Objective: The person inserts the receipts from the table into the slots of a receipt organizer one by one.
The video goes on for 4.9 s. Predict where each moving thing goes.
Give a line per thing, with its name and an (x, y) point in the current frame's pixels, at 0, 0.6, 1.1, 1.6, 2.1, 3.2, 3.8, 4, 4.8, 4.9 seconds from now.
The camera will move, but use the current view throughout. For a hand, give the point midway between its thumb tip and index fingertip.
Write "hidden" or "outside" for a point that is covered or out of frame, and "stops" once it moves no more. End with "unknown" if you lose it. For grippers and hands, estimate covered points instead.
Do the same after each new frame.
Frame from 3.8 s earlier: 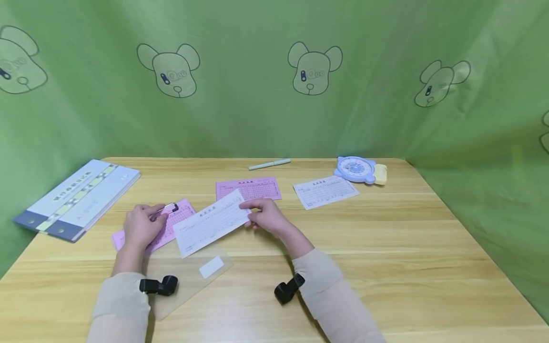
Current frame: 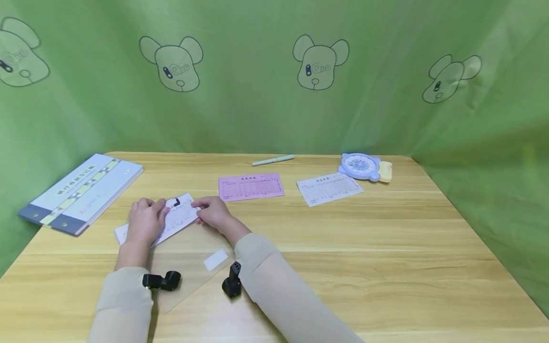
right hand: (210, 211) (214, 220) (232, 217) (296, 194) (351, 182) (358, 189) stops

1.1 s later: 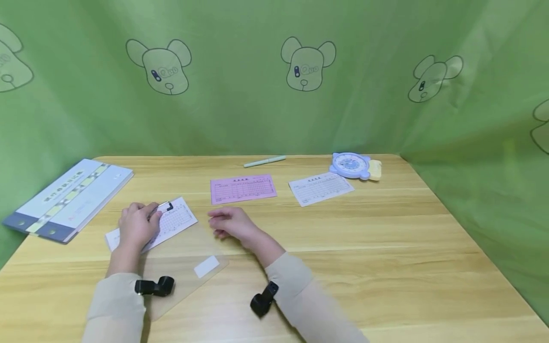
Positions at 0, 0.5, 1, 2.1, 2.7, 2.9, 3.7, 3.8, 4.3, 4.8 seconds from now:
right hand: (224, 218) (288, 194) (341, 181) (349, 188) (348, 188) (348, 188) (348, 190) (348, 190) (351, 188) (358, 194)

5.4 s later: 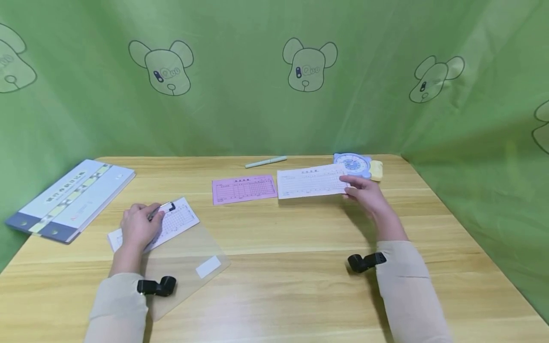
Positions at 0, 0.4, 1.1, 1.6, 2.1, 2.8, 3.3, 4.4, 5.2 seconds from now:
white paper receipt: (313, 181) (278, 187) (222, 221) (190, 235) (175, 242) (170, 234) (168, 233) (163, 225) (163, 225)
right hand: (355, 185) (324, 186) (266, 206) (237, 217) (218, 225) (210, 222) (208, 221) (204, 214) (205, 213)

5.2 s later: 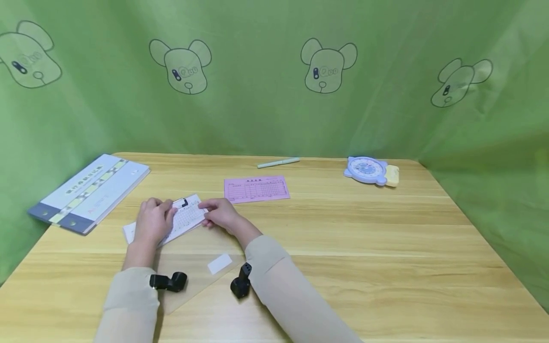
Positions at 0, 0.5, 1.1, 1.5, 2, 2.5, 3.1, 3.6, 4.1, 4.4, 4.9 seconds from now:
pink paper receipt: (256, 189) (256, 189) (256, 189) (256, 189) (256, 189) (257, 189) (259, 188) (263, 190) (258, 188) (239, 197) (221, 219)
right hand: (217, 212) (224, 219) (261, 199) (291, 181) (295, 181) (292, 183) (292, 185) (297, 190) (297, 189) (285, 192) (266, 205)

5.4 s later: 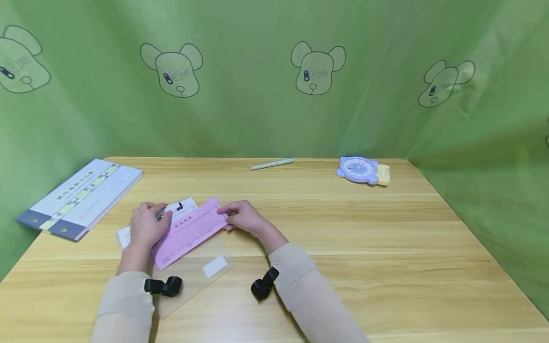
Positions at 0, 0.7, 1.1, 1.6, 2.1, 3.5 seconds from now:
pink paper receipt: (190, 233) (177, 233) (176, 232) (174, 230) (171, 225) (173, 223)
right hand: (236, 216) (218, 221) (215, 221) (215, 220) (212, 216) (218, 225)

